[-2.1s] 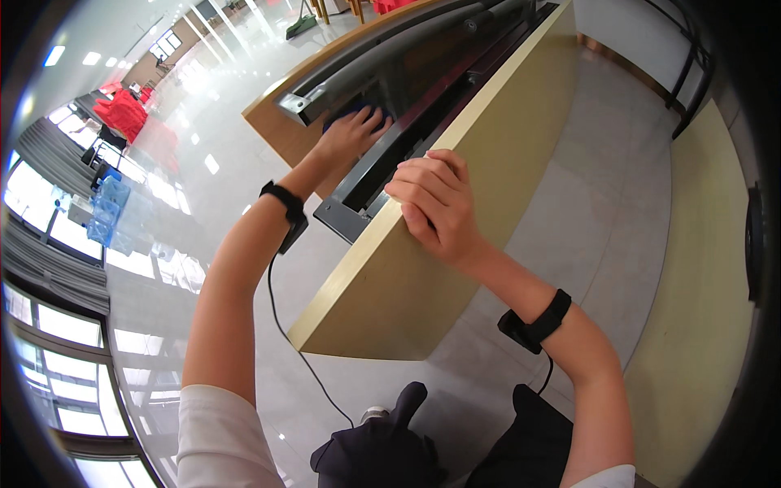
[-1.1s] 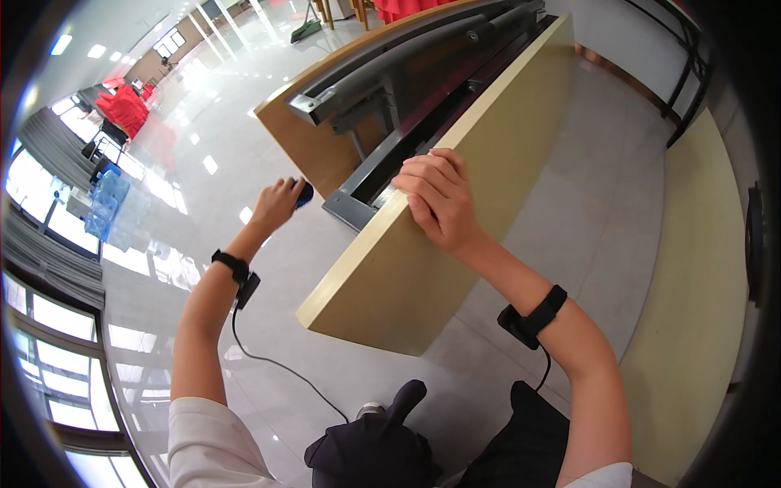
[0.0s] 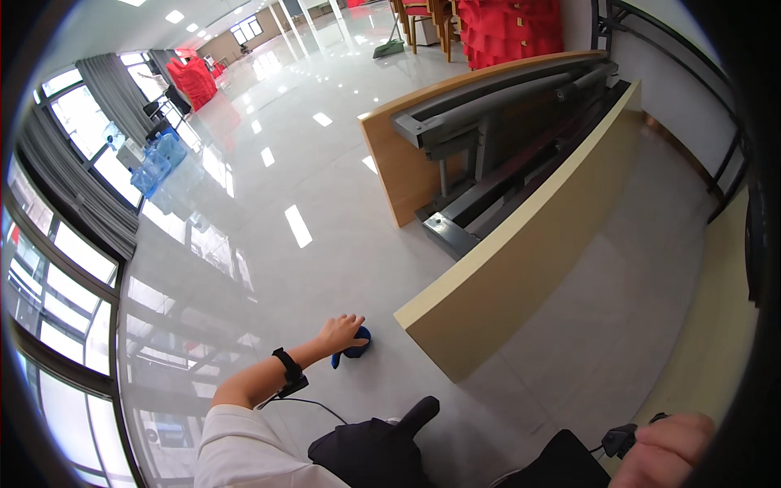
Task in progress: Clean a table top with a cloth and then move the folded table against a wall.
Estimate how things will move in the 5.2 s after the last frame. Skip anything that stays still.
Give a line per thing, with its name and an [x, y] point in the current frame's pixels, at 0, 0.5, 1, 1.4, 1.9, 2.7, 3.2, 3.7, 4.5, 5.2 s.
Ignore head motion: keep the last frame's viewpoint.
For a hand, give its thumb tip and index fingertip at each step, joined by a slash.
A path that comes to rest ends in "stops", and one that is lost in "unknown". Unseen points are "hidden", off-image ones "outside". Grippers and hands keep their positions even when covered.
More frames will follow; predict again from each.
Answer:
left hand: [364, 341]/[358, 323] [396, 242]/[399, 223] [447, 210]/[458, 187] [535, 296]/[555, 264] [514, 271]/[545, 246] [493, 254]/[538, 251] [496, 253]/[537, 250] unknown

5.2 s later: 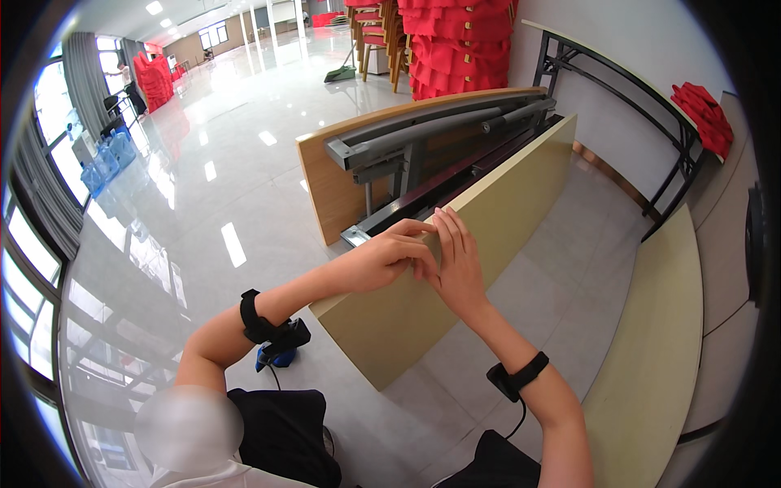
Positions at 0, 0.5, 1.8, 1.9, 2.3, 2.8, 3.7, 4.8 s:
left hand: [410, 266]/[429, 275] [409, 266]/[430, 274] [403, 262]/[426, 270] [404, 264]/[429, 271] [407, 263]/[430, 270] [403, 266]/[434, 274] [393, 262]/[399, 274] [438, 266]/[453, 279]
right hand: [420, 261]/[438, 217] [419, 259]/[438, 216] [405, 262]/[433, 217] [408, 264]/[435, 219] [414, 261]/[438, 216] [531, 326]/[537, 302] [644, 483]/[663, 478] outside

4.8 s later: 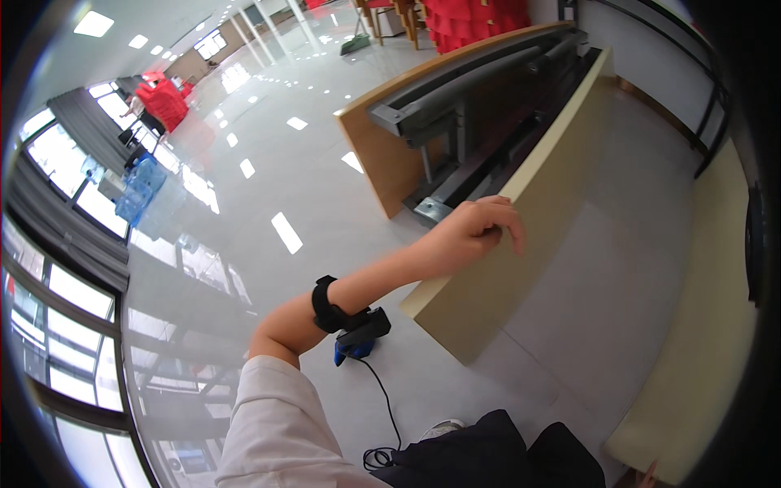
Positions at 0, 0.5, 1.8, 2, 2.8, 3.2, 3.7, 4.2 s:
pale yellow folded table with black frame: [702, 329] [702, 329] [702, 329] [702, 329] [707, 353] [706, 352] [712, 349] [713, 354]
left hand: [495, 238]/[512, 251] [492, 237]/[512, 249] [729, 355]/[741, 332] unknown
right hand: [657, 460]/[655, 459] [636, 454]/[637, 455] [624, 447]/[626, 447] [621, 455]/[622, 454] [623, 455]/[630, 454] [621, 456]/[631, 453] [621, 448]/[628, 444] [624, 449]/[629, 447]

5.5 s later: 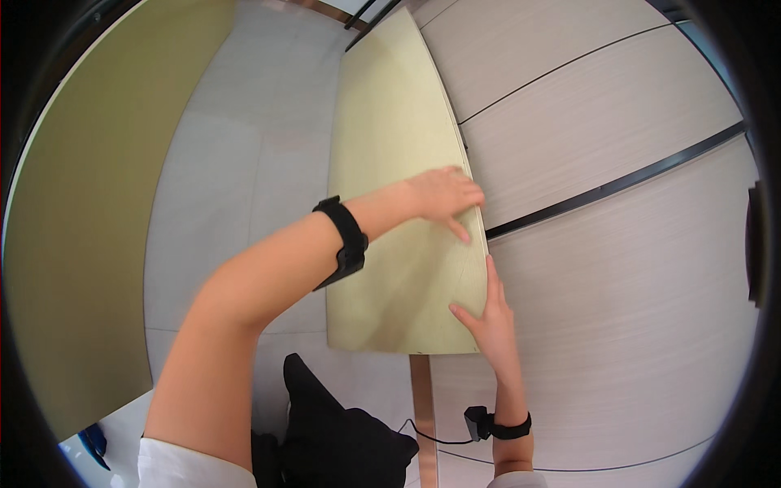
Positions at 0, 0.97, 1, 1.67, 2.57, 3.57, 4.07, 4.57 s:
pale yellow folded table with black frame: [397, 177] [365, 144] [364, 146] [386, 23] [496, 22] [477, 145] [507, 121] [550, 111]
left hand: [465, 249]/[480, 215] [463, 233]/[475, 196] [462, 234]/[474, 197] [459, 228]/[478, 191] [431, 215]/[450, 208] [333, 91]/[342, 90] [381, 64]/[389, 67] [470, 62]/[478, 63]
right hand: [457, 306]/[496, 258] [468, 296]/[493, 263] [466, 298]/[491, 265] [458, 294]/[491, 264] [427, 237]/[448, 232] [414, 328]/[436, 329] [418, 286]/[439, 298] [445, 265]/[475, 277]

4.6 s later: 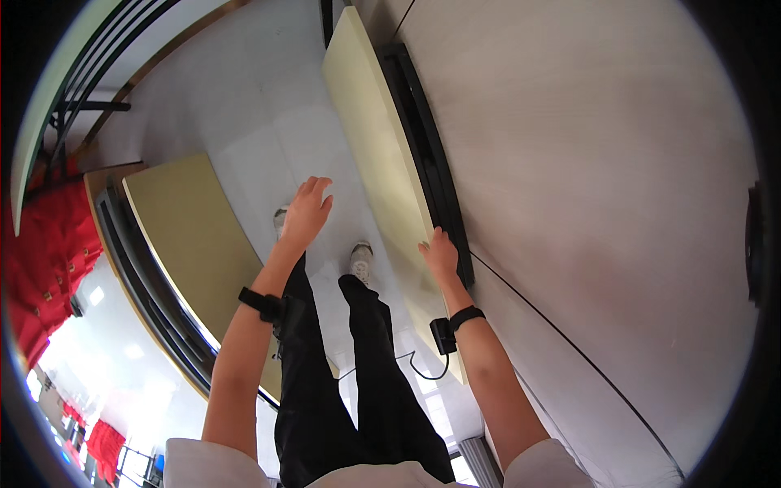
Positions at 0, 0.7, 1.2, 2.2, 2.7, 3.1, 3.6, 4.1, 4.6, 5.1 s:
pale yellow folded table with black frame: [393, 171] [424, 167] [421, 169] [400, 178] [408, 186] [411, 200] [426, 229] [434, 246] [441, 260] [440, 261]
left hand: [329, 196]/[329, 182] [380, 93]/[403, 71] [380, 68]/[389, 65] [324, 97]/[332, 91] [348, 102]/[356, 98] [402, 223]/[423, 209] [401, 221]/[417, 207] [399, 212]/[411, 193] [396, 205]/[411, 194] [396, 208]/[410, 200]
right hand: [419, 247]/[435, 234] [436, 255]/[450, 242] [445, 257]/[454, 246] [441, 259]/[442, 254] [440, 262]/[442, 260] [434, 258]/[436, 253] [446, 291]/[463, 285] [486, 361]/[499, 354] [489, 360]/[496, 356] [494, 361]/[494, 360]

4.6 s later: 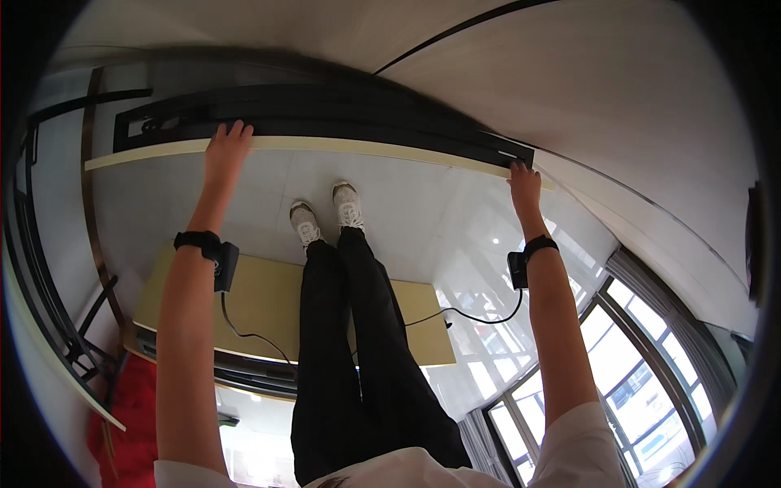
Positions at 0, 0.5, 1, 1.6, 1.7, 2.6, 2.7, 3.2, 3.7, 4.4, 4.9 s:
pale yellow folded table with black frame: [348, 135] [346, 138] [349, 147] [352, 150] [351, 150] [350, 142] [348, 144] [354, 149] [351, 159] [330, 173] [323, 186]
left hand: [247, 149]/[244, 127] [250, 151]/[248, 134] [248, 158]/[249, 140] [293, 145]/[325, 110] [289, 148]/[317, 116] [293, 154]/[294, 137] [292, 155]/[292, 137] [231, 157]/[228, 130] [213, 162]/[215, 141] [207, 164]/[213, 145] [206, 175]/[213, 159]
right hand: [511, 178]/[515, 168] [517, 177]/[516, 175] [514, 192]/[517, 185] [517, 191]/[517, 190] [517, 189]/[517, 188] [522, 202]/[534, 185] [529, 204]/[533, 189] [534, 205]/[530, 200] [529, 215]/[527, 212] [512, 244]/[510, 241] [502, 263]/[500, 260]

